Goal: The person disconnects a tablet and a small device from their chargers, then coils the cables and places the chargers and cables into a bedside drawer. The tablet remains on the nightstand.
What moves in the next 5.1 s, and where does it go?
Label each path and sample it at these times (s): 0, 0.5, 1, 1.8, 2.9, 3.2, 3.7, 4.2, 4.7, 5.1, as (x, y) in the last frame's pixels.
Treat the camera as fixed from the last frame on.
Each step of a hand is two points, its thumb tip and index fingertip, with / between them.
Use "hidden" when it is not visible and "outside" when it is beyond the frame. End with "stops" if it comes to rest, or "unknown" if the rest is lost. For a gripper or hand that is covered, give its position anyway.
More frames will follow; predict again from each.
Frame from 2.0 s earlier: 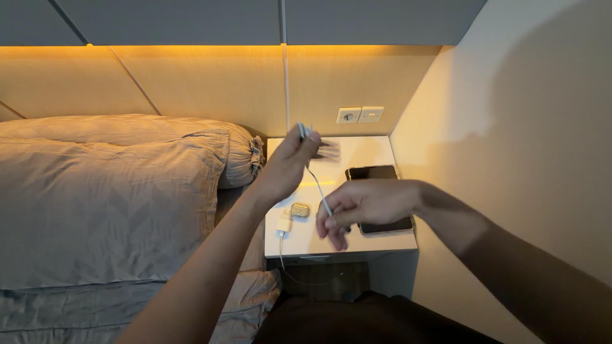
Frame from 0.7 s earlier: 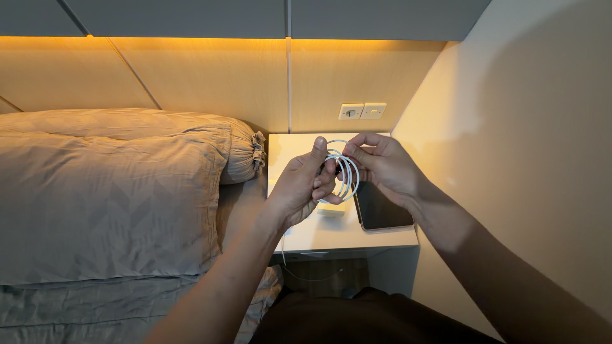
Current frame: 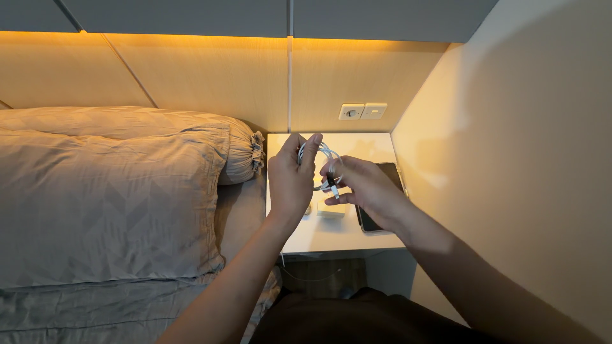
white cable with black protector: (320, 164) (299, 165) (312, 196) (213, 278) (207, 302) stops
plain white charging cable: (285, 269) (285, 269) (285, 269) (285, 269) hidden hidden (368, 243) (392, 205) (358, 192) (379, 188)
small white charger: (281, 221) (281, 221) (281, 221) (281, 221) (282, 206) (278, 217) (314, 209) (236, 228) (285, 221) (289, 225)
left hand: (318, 138)/(313, 159) (280, 140)/(291, 159) (311, 179)/(315, 179) (211, 278)/(202, 275) (287, 221)/(273, 208) (289, 222)/(271, 215) (323, 198)/(307, 194) (239, 214)/(240, 219) (286, 225)/(279, 217) (288, 216)/(276, 204)
right hand: (334, 163)/(324, 177) (315, 191)/(320, 159) (333, 185)/(327, 185) (345, 213)/(342, 206) (378, 205)/(373, 202) (372, 212)/(366, 210) (332, 202)/(333, 206) (392, 152)/(389, 158) (382, 160)/(374, 167) (385, 158)/(382, 162)

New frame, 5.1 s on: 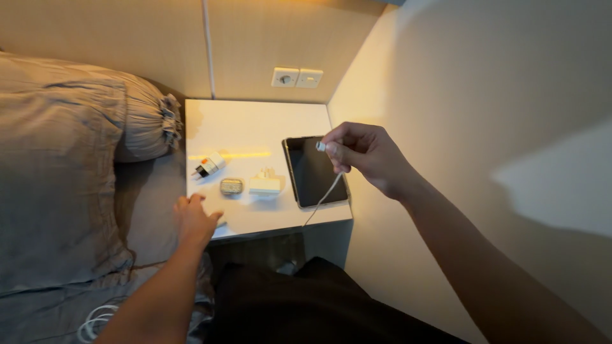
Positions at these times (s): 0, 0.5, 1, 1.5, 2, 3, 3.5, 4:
plain white charging cable: (325, 196) (332, 218) (244, 191) (258, 126) (273, 153) (206, 49) (267, 152) (261, 132)
left hand: (221, 211)/(205, 198) (319, 170)/(326, 191) (215, 47)/(231, 64) (222, 81)/(290, 74) (259, 163)/(291, 172) (153, 6)/outside (265, 133)/(304, 151) (257, 104)/(275, 117)
right hand: (329, 147)/(326, 152) (318, 165)/(315, 148) (268, 201)/(262, 219) (295, 107)/(287, 114) (307, 86)/(303, 95) (282, 135)/(272, 143) (313, 66)/(308, 77) (280, 140)/(278, 147)

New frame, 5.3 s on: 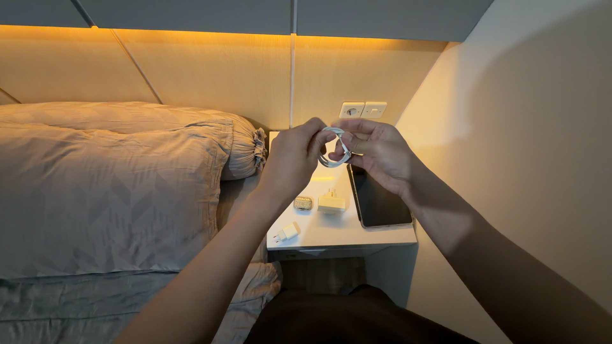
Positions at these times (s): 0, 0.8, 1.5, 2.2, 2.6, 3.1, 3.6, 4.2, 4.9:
plain white charging cable: (332, 147) (324, 171) (278, 274) outside outside outside stops
white nightstand drawer: (330, 251) (330, 251) (330, 251) (330, 251) (330, 251) (330, 251) (336, 254) (344, 274) (343, 300)
left hand: (330, 132)/(326, 134) (303, 157)/(314, 155) (265, 275)/(271, 280) outside outside (269, 307)/(268, 299) (270, 293)/(273, 293) (300, 295)/(296, 277) (307, 318)/(303, 298)
right hand: (344, 136)/(335, 130) (325, 149)/(329, 149) (271, 278)/(266, 267) (343, 285)/(340, 280) (353, 278)/(351, 277) (346, 253)/(341, 248) (349, 248)/(346, 247) (350, 298)/(346, 293) (310, 189)/(313, 180)

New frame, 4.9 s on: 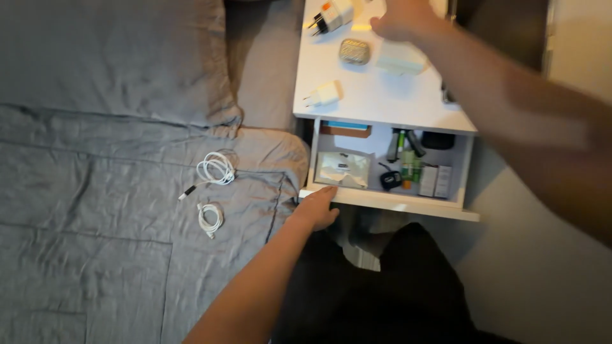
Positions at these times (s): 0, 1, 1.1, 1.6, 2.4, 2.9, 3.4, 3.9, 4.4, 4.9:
small white charger: (325, 94) (325, 94) (325, 94) (325, 94) (325, 94) (332, 88) (394, 114) (425, 145) (432, 183) (425, 171)
large white charger: (402, 57) (407, 142) (395, 152) (369, 149) stops
white, black and orange plug adapter: (333, 15) (333, 15) (333, 15) (333, 15) (333, 15) (333, 15) (333, 15) (321, 20) (337, 160) (404, 164)
white nightstand drawer: (387, 203) (381, 205) (378, 205) (377, 201) (374, 209) stops
left hand: (335, 211)/(332, 187) (331, 211)/(331, 192) (331, 211)/(330, 194) (330, 206)/(330, 192) (325, 148)/(322, 140) (342, 100)/(330, 82) (371, 91)/(354, 45) (326, 27)/(315, 14) (344, 167)/(332, 150) (409, 171)/(396, 158)
right hand: (367, 20)/(376, 1) (403, 154)/(406, 128) (390, 164)/(392, 143) (370, 157)/(362, 142) (384, 172)/(389, 138) (415, 154)/(418, 138) (399, 105)/(395, 102) (433, 138)/(423, 134) (432, 182)/(431, 174) (422, 172)/(428, 165)

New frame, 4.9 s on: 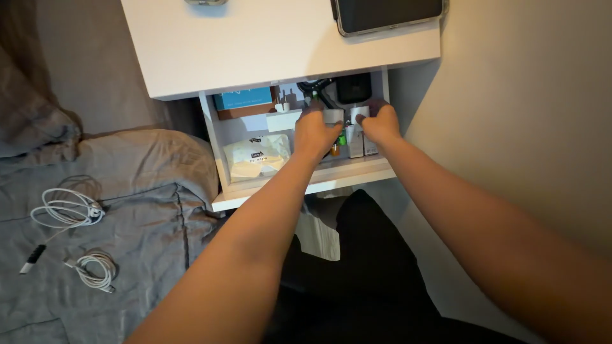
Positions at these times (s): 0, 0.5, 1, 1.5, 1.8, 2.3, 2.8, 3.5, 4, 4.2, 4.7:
small white charger: (360, 116) (308, 129) (253, 109) (259, 117) (258, 121) (259, 122) (259, 120) (269, 125) hidden hidden hidden
white, black and orange plug adapter: (332, 118) (263, 131) hidden hidden hidden hidden hidden (259, 123) (253, 131) (250, 134) (242, 143)
left hand: (341, 123)/(323, 110) (275, 137)/(252, 125) (257, 129)/(247, 112) (249, 127)/(255, 112) (254, 133)/(257, 108) (253, 127)/(258, 112) (254, 123)/(254, 100) (253, 133)/(252, 101) (279, 132)/(272, 117) (273, 134)/(274, 114) (272, 126)/(278, 107)
right hand: (357, 118)/(362, 107) (312, 133)/(318, 114) (263, 111)/(262, 95) (269, 117)/(267, 104) (270, 120)/(265, 105) (279, 118)/(267, 105) (276, 117)/(269, 104) (273, 126)/(277, 113) (276, 123)/(277, 110) (293, 139)/(282, 116) (286, 131)/(294, 106)

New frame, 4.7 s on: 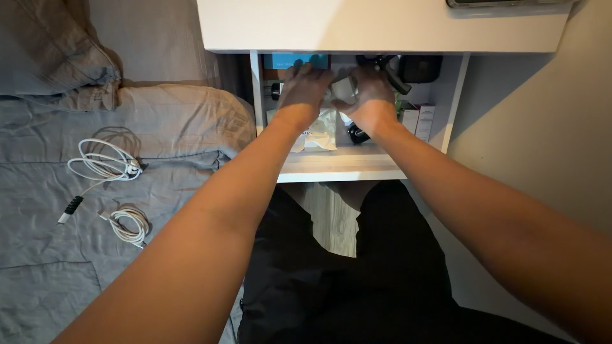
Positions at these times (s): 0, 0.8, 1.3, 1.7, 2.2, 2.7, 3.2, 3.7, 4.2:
white cable with black protector: (105, 161) (105, 161) (105, 175) (166, 189) (306, 105) (291, 73) (274, 133) stops
plain white charging cable: (128, 226) (128, 226) (128, 226) (128, 226) (128, 226) (130, 218) (244, 190) (342, 100) (343, 75)
large white charger: (344, 91) (332, 124) stops
left hand: (319, 98)/(331, 77) (288, 138)/(279, 111) (116, 163)/(110, 140) (192, 159)/(181, 146) (245, 152)/(225, 132) (145, 222)/(96, 213) (255, 217)/(230, 184) (313, 180)/(288, 135) (290, 193)/(283, 167)
right hand: (335, 107)/(349, 80) (352, 115)/(367, 107) (269, 161)/(269, 156) (226, 184)/(224, 155) (327, 101)/(325, 92) (322, 57)/(321, 50) (334, 160)/(318, 160) (350, 105)/(349, 99) (352, 77)/(351, 75)

